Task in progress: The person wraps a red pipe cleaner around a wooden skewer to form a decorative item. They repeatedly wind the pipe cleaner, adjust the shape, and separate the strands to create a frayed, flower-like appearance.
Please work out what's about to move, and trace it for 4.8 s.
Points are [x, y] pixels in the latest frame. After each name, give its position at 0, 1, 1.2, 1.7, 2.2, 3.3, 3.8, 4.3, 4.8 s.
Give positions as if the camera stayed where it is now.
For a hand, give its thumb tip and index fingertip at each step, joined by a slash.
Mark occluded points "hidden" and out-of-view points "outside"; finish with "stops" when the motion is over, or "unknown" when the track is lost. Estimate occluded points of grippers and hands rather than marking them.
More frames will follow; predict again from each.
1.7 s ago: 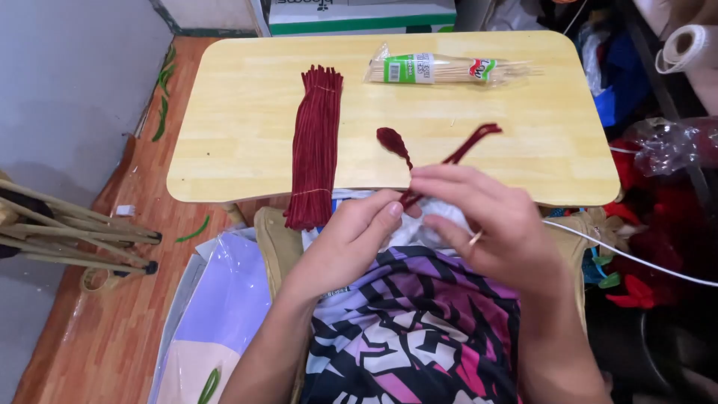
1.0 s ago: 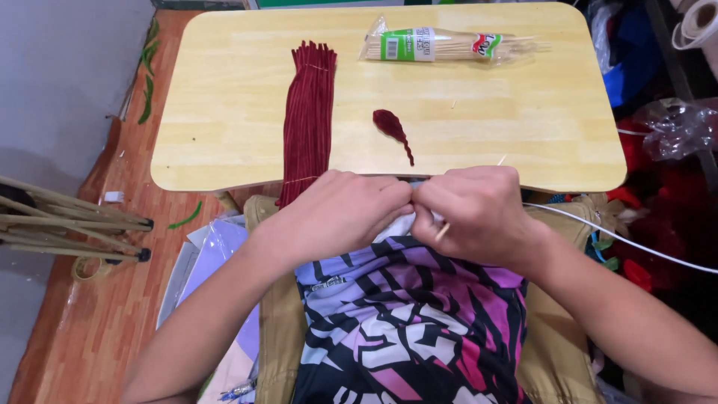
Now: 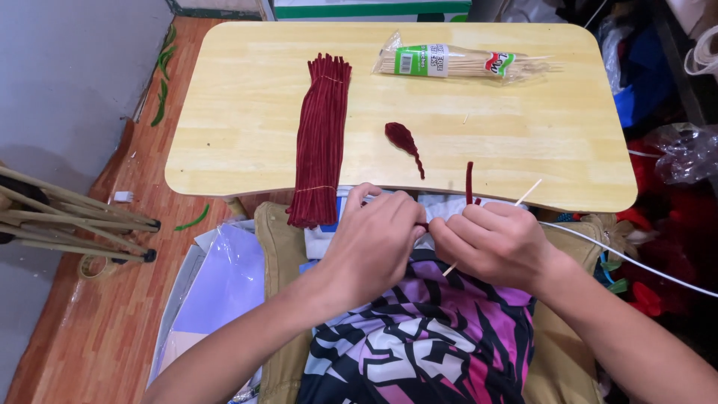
red pipe cleaner tassel: [426, 227] [477, 204] [446, 247] [431, 235] [468, 263] [427, 214] [388, 192] [393, 198] [387, 192]
wooden skewer: [491, 228] [507, 245] [493, 241] [462, 234] [478, 219] [468, 256] [502, 212] [458, 238] [443, 239]
left hand: [419, 223]/[419, 222] [437, 239]/[434, 244] [444, 248]/[432, 242] [423, 234]/[427, 233] [439, 230]/[428, 227] [439, 202]/[435, 189] [375, 173]/[375, 175] [384, 174]/[387, 177] [369, 170]/[371, 170]
right hand: [433, 234]/[442, 225] [454, 243]/[446, 235] [449, 246]/[451, 262] [434, 232]/[433, 238] [448, 233]/[460, 255] [443, 237]/[440, 238] [586, 170]/[510, 200] [488, 210]/[456, 233] [461, 225]/[445, 234]

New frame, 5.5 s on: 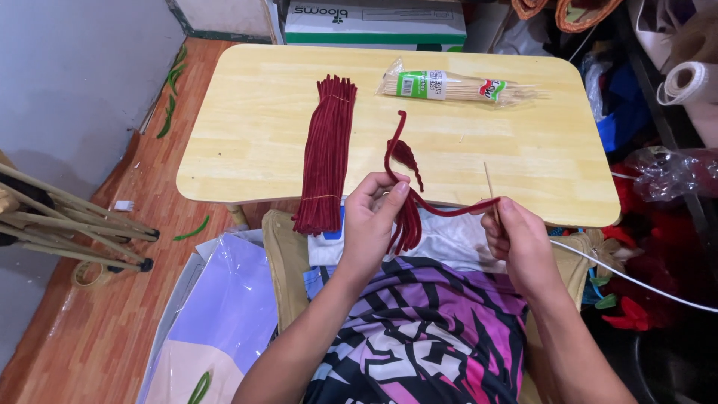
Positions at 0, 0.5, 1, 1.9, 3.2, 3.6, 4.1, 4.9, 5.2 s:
red pipe cleaner tassel: [408, 204] [396, 196] [423, 204] [427, 221] [435, 253] [433, 254] [439, 221] [434, 214] [429, 218]
wooden skewer: [494, 202] [472, 246] [498, 183] hidden [445, 289] [445, 282] [478, 235] [465, 241] [464, 246]
left hand: [405, 183]/[406, 177] [392, 184]/[396, 183] [423, 202]/[429, 203] [435, 217]/[434, 211] [439, 237]/[432, 242] [434, 241]/[438, 236] [433, 211]/[442, 210] [443, 210]/[444, 204] [457, 223]/[456, 214]
right hand: [504, 202]/[479, 210] [477, 238]/[470, 255] [507, 190]/[495, 195] [436, 279]/[425, 284] [470, 297]/[469, 311] [468, 280]/[466, 301] [493, 238]/[473, 259] [474, 242]/[465, 239] [472, 241]/[460, 250]

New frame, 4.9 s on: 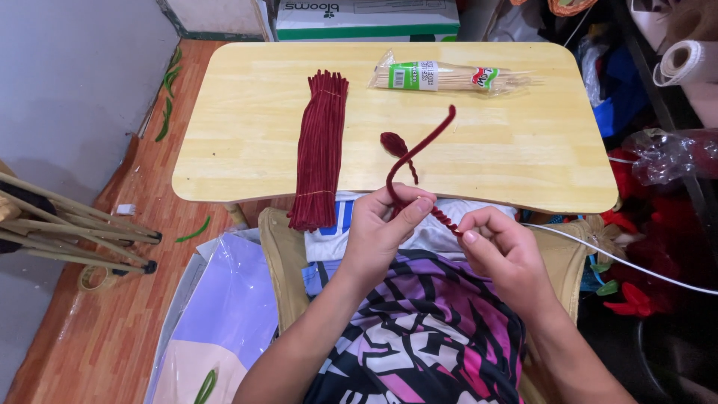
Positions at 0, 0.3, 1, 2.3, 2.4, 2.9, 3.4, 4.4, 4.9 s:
red pipe cleaner tassel: [424, 206] [419, 211] [422, 210] [417, 203] [419, 204] [434, 219] [441, 217] [462, 231] [448, 225]
wooden skewer: [458, 232] [456, 237] [462, 232] [466, 222] [466, 220] [449, 215] [454, 217] [470, 211] [456, 220]
left hand: [432, 202]/[433, 195] [445, 215]/[444, 205] [433, 206]/[434, 198] [422, 198]/[425, 193] [426, 204]/[423, 202] [470, 226]/[464, 222] [452, 215]/[451, 217] [458, 234]/[467, 233] [448, 221]/[448, 216]
right hand: [466, 233]/[457, 230] [464, 232]/[452, 241] [470, 229]/[459, 228] [472, 218]/[465, 220] [474, 219]/[466, 223] [469, 225]/[454, 232] [462, 233]/[454, 230] [468, 222]/[443, 208] [469, 237]/[464, 220]

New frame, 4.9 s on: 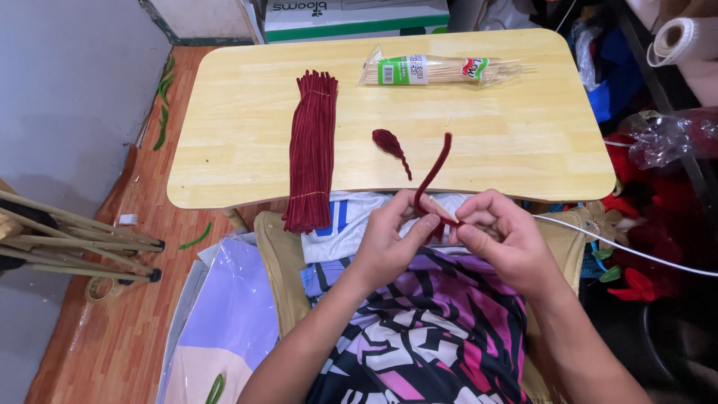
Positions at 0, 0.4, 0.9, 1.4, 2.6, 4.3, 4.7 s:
red pipe cleaner tassel: [438, 220] [446, 232] [433, 215] [453, 231] [416, 216] [409, 226] [416, 212]
wooden skewer: [447, 214] [444, 216] [441, 218] hidden [432, 208] [415, 207] [433, 194]
left hand: [437, 216]/[437, 211] [437, 241]/[436, 239] [437, 218]/[441, 211] [429, 219]/[426, 220] [430, 207]/[424, 194] unknown
right hand: [459, 231]/[454, 214] [442, 251]/[442, 250] [454, 230]/[452, 228] [439, 233]/[435, 229] [456, 222]/[451, 217] [439, 216]/[425, 215] [454, 214]/[439, 207]

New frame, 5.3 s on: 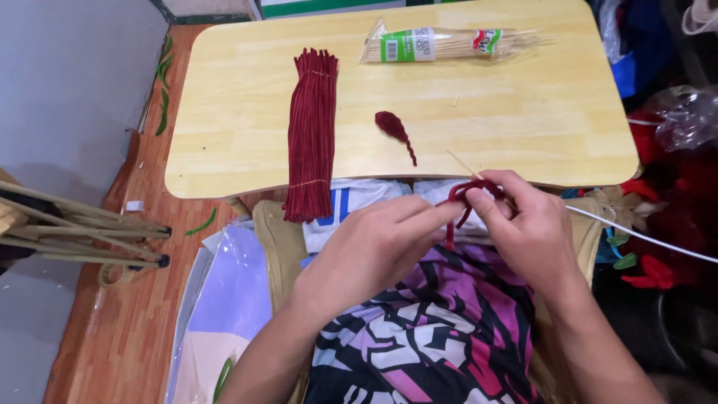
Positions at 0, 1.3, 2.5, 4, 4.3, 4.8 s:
red pipe cleaner tassel: [469, 193] [454, 217] [442, 229] [471, 251] [443, 261] [458, 258]
wooden skewer: [476, 176] [454, 227] [444, 234] [466, 251] [457, 259] [459, 253]
left hand: [436, 239]/[461, 210] [403, 183]/[415, 172] [423, 224]/[438, 223] [428, 234]/[408, 238] [436, 228]/[422, 236] [433, 212]/[423, 224]
right hand: [472, 193]/[478, 185] [461, 236]/[467, 222] [462, 231]/[454, 223] [488, 259]/[486, 243] [466, 260]/[455, 249] [469, 257]/[458, 248]

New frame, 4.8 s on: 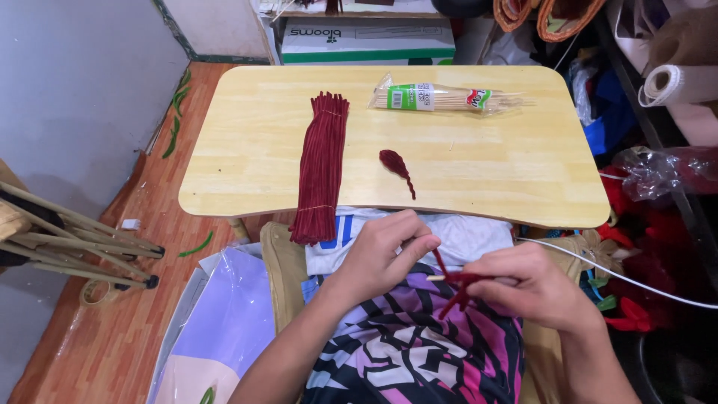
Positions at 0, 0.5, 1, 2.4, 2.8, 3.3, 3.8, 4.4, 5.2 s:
red pipe cleaner tassel: [458, 281] [470, 268] [480, 281] [471, 305] [477, 278] [446, 263] [444, 230] [439, 219] [462, 229]
wooden skewer: [458, 277] [470, 255] [477, 269] [472, 260] [472, 230] [453, 244] [440, 229] [434, 217] [440, 221]
left hand: [438, 235]/[428, 247] [443, 237]/[434, 251] [450, 249]/[444, 267] [462, 286]/[456, 291] [456, 225]/[464, 190] [439, 219]/[445, 214] [418, 215]/[406, 201] [412, 200]/[405, 191] [411, 199]/[417, 197]
right hand: [467, 282]/[457, 272] [477, 269]/[469, 259] [487, 281]/[473, 277] [483, 284]/[463, 299] [484, 261]/[468, 283] [453, 258]/[442, 269] [453, 243]/[448, 228] [464, 231]/[453, 255] [466, 231]/[467, 247]

